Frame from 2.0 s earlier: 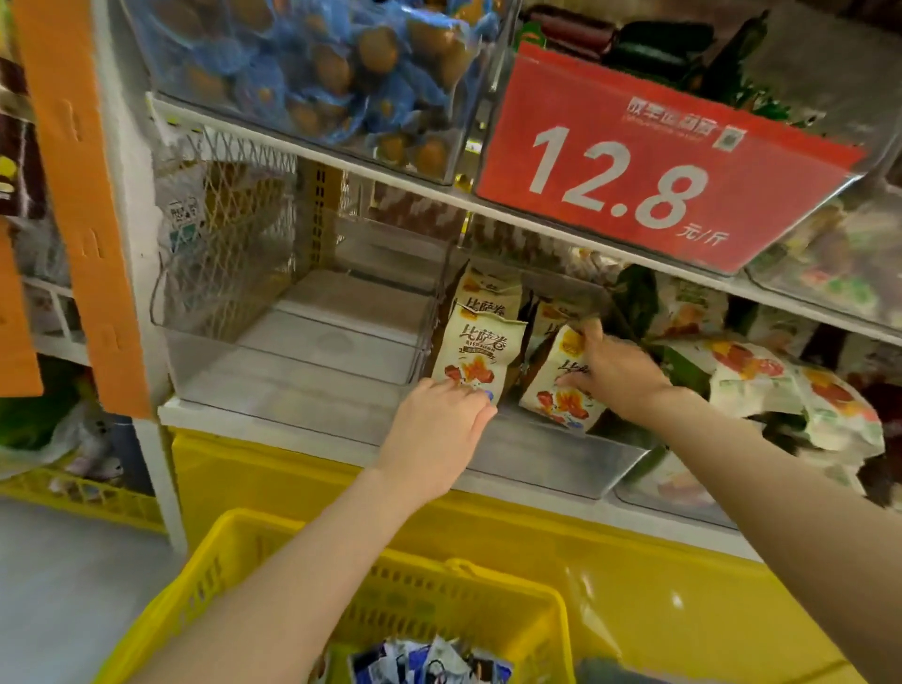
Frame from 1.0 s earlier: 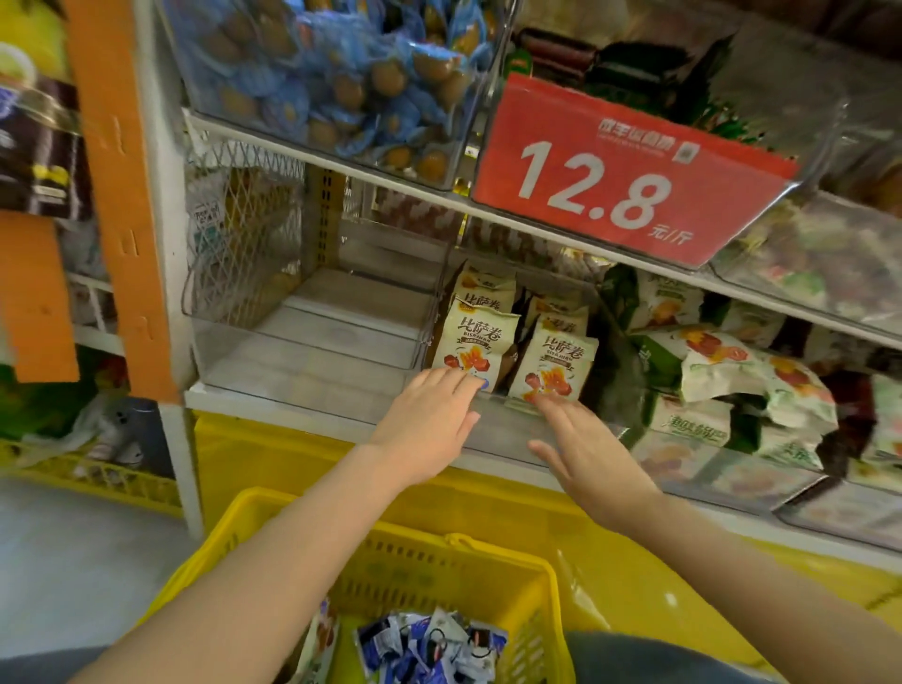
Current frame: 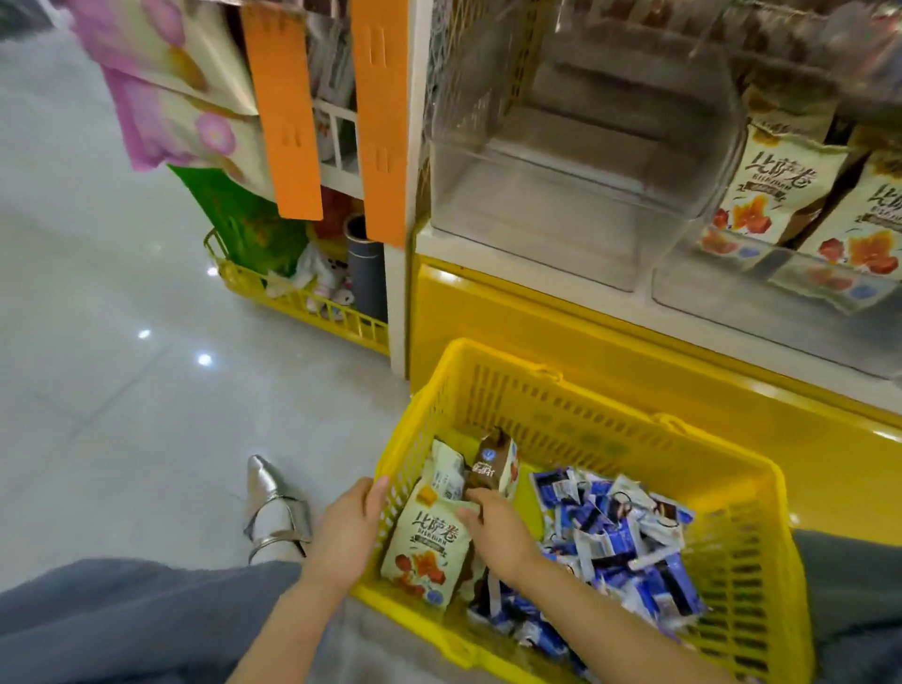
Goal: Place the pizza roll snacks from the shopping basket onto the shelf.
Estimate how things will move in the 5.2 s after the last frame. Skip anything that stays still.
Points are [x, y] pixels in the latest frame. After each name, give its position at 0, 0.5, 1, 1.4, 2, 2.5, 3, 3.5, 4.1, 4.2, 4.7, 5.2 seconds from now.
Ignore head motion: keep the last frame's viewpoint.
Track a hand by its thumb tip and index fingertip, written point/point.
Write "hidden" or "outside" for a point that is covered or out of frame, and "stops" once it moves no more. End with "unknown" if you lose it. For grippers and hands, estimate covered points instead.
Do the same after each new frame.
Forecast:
cream and brown pizza roll bag: [430, 544] [453, 504] [427, 463] [406, 440] [423, 450] [562, 434] [755, 311] [779, 234] outside outside outside outside
cream and brown pizza roll bag: [457, 562] [457, 562] [457, 562] [456, 557] [488, 518] [674, 367] [828, 201] [762, 215] [787, 207] stops
left hand: [383, 474]/[388, 505] [380, 459]/[374, 448] [442, 464]/[418, 420] [416, 437]/[383, 414] [430, 439]/[390, 410] [548, 413]/[490, 356] [676, 308]/[615, 250] [707, 249]/[640, 213] [857, 453]/[809, 332] [895, 463]/[857, 337] [868, 259]/[840, 226] [848, 280]/[833, 235]
right hand: [455, 503]/[461, 490] [493, 446]/[492, 461] [484, 395]/[471, 417] [474, 548]/[479, 522] [508, 504]/[519, 496] [745, 357]/[756, 359] outside [798, 181]/[805, 163] [796, 400]/[762, 324] [830, 408]/[800, 329] outside outside

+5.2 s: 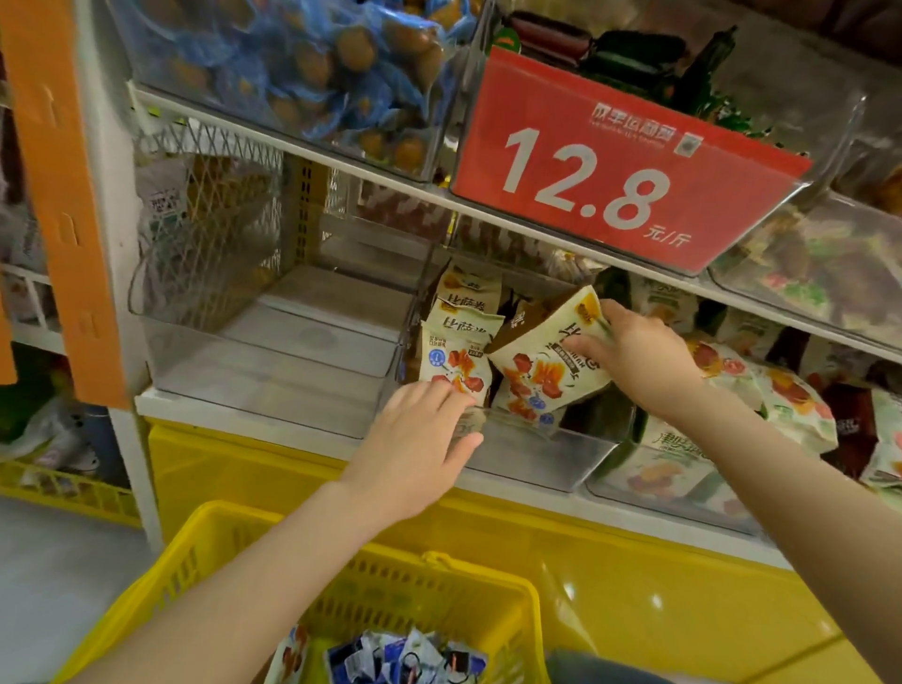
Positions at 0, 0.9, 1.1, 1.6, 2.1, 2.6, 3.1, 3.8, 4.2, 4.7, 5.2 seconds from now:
cream and brown pizza roll bag: [552, 358] [546, 403] stops
cream and brown pizza roll bag: [455, 361] [449, 389] [451, 393] [479, 357] [447, 411] [480, 419] [466, 368] [449, 378] [460, 384] stops
cream and brown pizza roll bag: [289, 657] [289, 657] [289, 657] [289, 657] [289, 657] [289, 657] [289, 657] [289, 657] [289, 657] [274, 665] [290, 681]
left hand: [485, 425]/[481, 387] [364, 368]/[373, 362] [366, 378]/[375, 360] [406, 392]/[391, 362] [433, 421]/[408, 362] [460, 428]/[458, 345] [372, 374]/[370, 374] [358, 391]/[364, 354] [215, 539]/[229, 510] outside outside
right hand: [559, 339]/[586, 329] [452, 349]/[455, 307] [430, 354]/[443, 330] [488, 322]/[523, 313] [469, 455]/[512, 384] [469, 448]/[471, 363] [457, 356]/[471, 305] [428, 378]/[434, 328] [336, 558]/[344, 514] outside/[279, 625] [280, 624]/[285, 654]

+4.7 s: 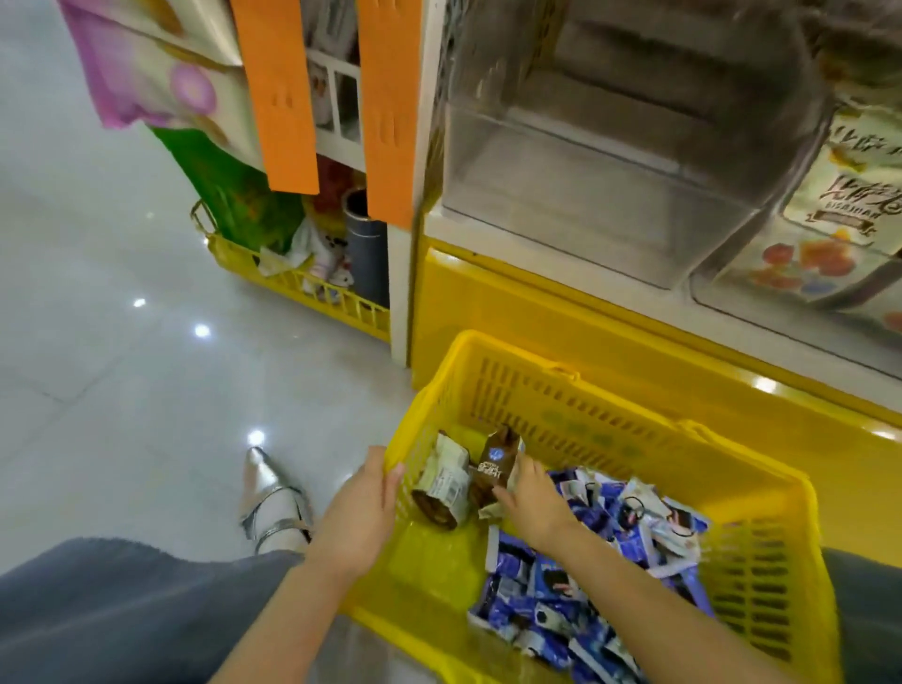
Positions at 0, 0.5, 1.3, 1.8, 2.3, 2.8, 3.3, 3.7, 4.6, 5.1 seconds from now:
cream and brown pizza roll bag: [496, 470] [500, 478] [507, 488] [555, 559] [478, 410] [359, 394] [385, 393] [407, 399] [519, 452] [708, 393]
cream and brown pizza roll bag: [443, 481] [443, 481] [443, 481] [443, 481] [443, 481] [442, 480] [484, 473] [522, 484] [695, 468] outside
left hand: [401, 461]/[394, 475] [406, 457]/[400, 470] [521, 540]/[499, 444] [547, 534]/[556, 506] [457, 414]/[430, 382] [360, 396]/[327, 381] [382, 394]/[353, 383] [406, 399]/[377, 385] [537, 430]/[483, 411] [744, 396]/[660, 332]
right hand: [494, 483]/[517, 445] [511, 443]/[518, 467] [533, 466]/[543, 479] [591, 554]/[561, 483] [507, 413]/[504, 418] [447, 473]/[468, 450] [474, 483]/[496, 441] [520, 478]/[542, 481] [684, 491]/[715, 439] outside/[880, 456]

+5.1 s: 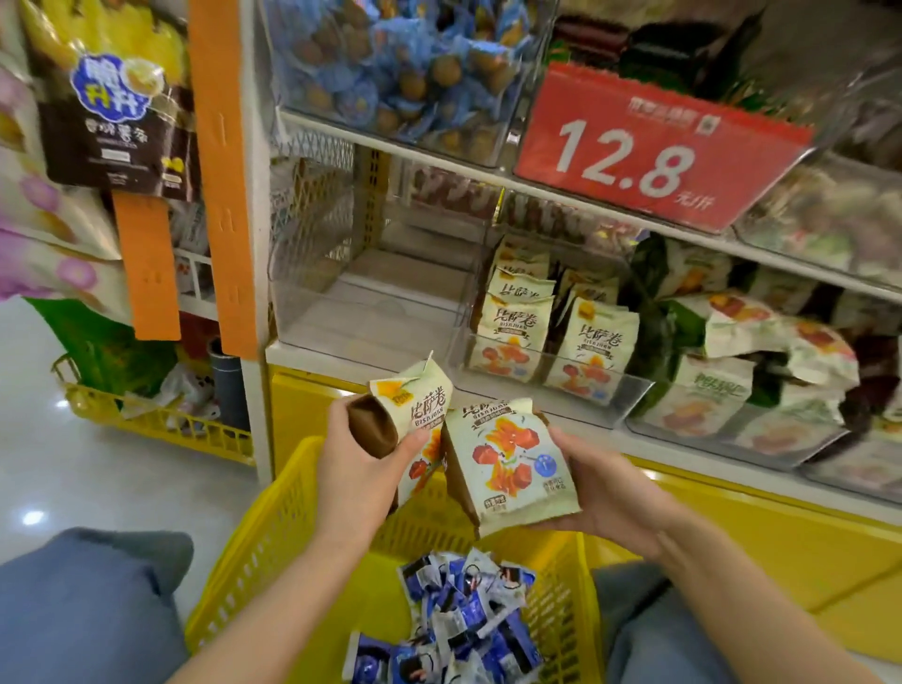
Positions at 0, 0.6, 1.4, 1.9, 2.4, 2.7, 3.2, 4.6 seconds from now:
cream and brown pizza roll bag: [509, 337] [509, 337] [509, 337] [509, 337] [510, 334] [512, 328] [517, 303] [517, 303]
cream and brown pizza roll bag: [404, 427] [471, 382] [473, 389] [466, 393] [446, 372] [450, 357] [480, 385] [513, 324]
cream and brown pizza roll bag: [507, 464] [617, 298] [588, 343] [585, 359] stops
left hand: [428, 427]/[377, 396] [482, 379]/[448, 346] [477, 378]/[446, 351] [472, 381]/[443, 357] [451, 357]/[422, 336] [453, 343]/[424, 324] [488, 368]/[466, 335] [450, 320]/[444, 331]
right hand: [538, 433]/[509, 452] [613, 315]/[653, 288] [561, 315]/[581, 285] [573, 335]/[592, 327] [499, 337]/[501, 286] [503, 327]/[507, 280] [468, 341]/[458, 310] [498, 314]/[505, 271]

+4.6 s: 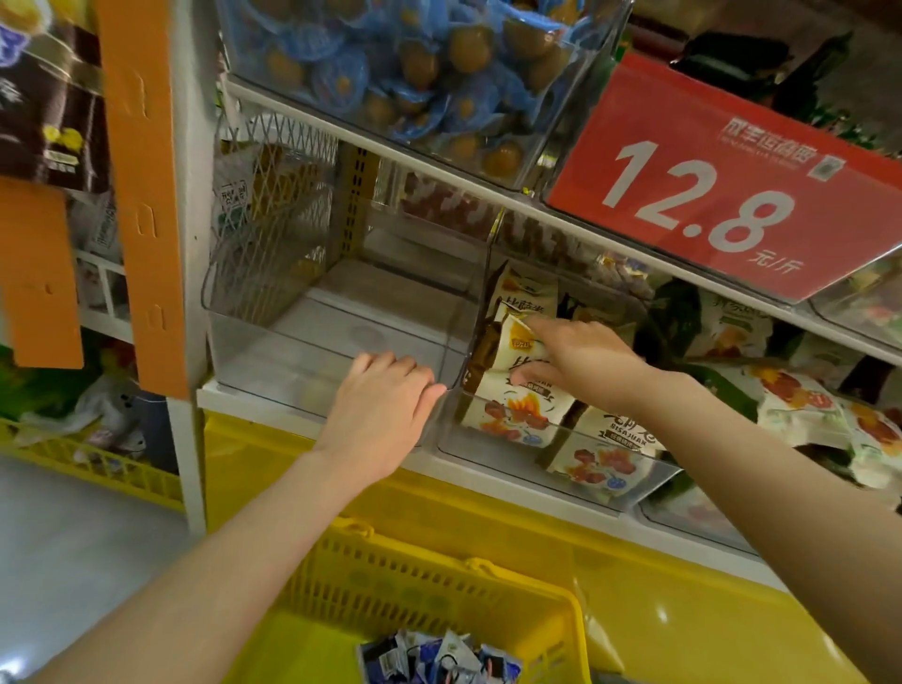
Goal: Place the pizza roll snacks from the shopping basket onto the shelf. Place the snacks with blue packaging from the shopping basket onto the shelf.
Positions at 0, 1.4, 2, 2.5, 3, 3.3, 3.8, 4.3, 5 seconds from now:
cream and brown pizza roll bag: [519, 384] [517, 404] stops
small blue and white cookie packet: hidden [384, 661] outside outside outside outside hidden hidden hidden
small blue and white cookie packet: hidden hidden hidden outside outside outside outside outside [358, 655]
left hand: [443, 380]/[432, 385] [187, 605]/[193, 581] [244, 654]/[241, 596] outside outside outside outside outside [382, 618]/[349, 585]
right hand: [503, 372]/[513, 315] outside/[449, 664] outside outside outside outside outside outside [419, 676]/[429, 623]

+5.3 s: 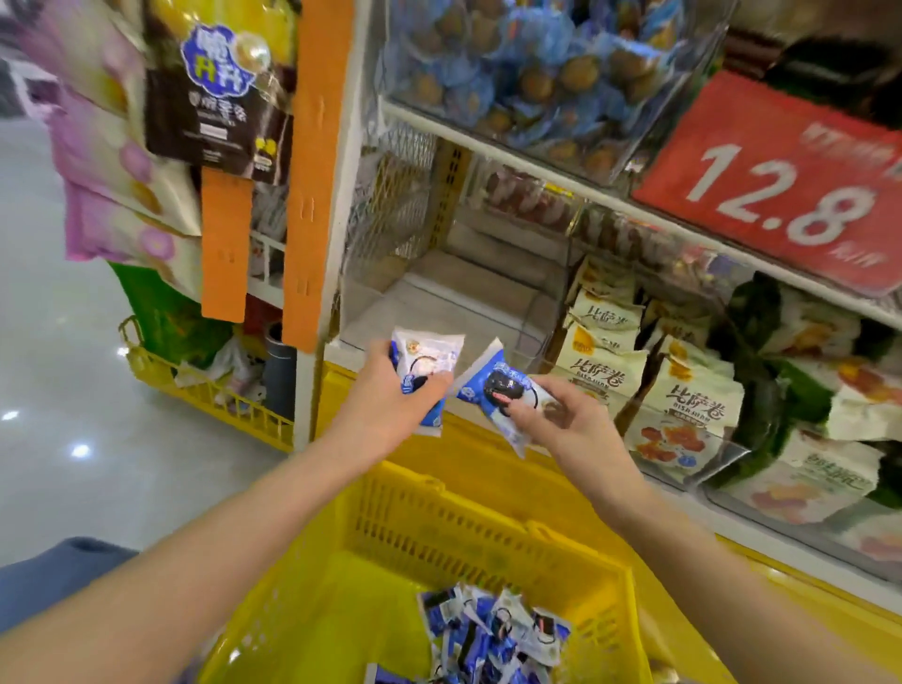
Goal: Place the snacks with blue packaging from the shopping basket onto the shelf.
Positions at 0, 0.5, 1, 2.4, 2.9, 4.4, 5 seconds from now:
small blue and white cookie packet: hidden hidden hidden [436, 294] [408, 313] [486, 282] [486, 286]
small blue and white cookie packet: [423, 378] [339, 277] [312, 268] [340, 325] [327, 287] [375, 231] [368, 228]
small blue and white cookie packet: [505, 395] [455, 270] [426, 257] [385, 237] [385, 237] hidden hidden
left hand: [448, 366]/[416, 343] [368, 265]/[346, 254] [340, 267]/[322, 255] [376, 280]/[389, 297] [384, 275]/[373, 254] [401, 237]/[403, 213] [400, 234]/[397, 206]
right hand: [506, 401]/[504, 383] [456, 272]/[474, 270] [431, 266]/[440, 255] [429, 299]/[430, 282] [396, 288]/[389, 296] [475, 290]/[497, 278] [484, 283]/[486, 275]

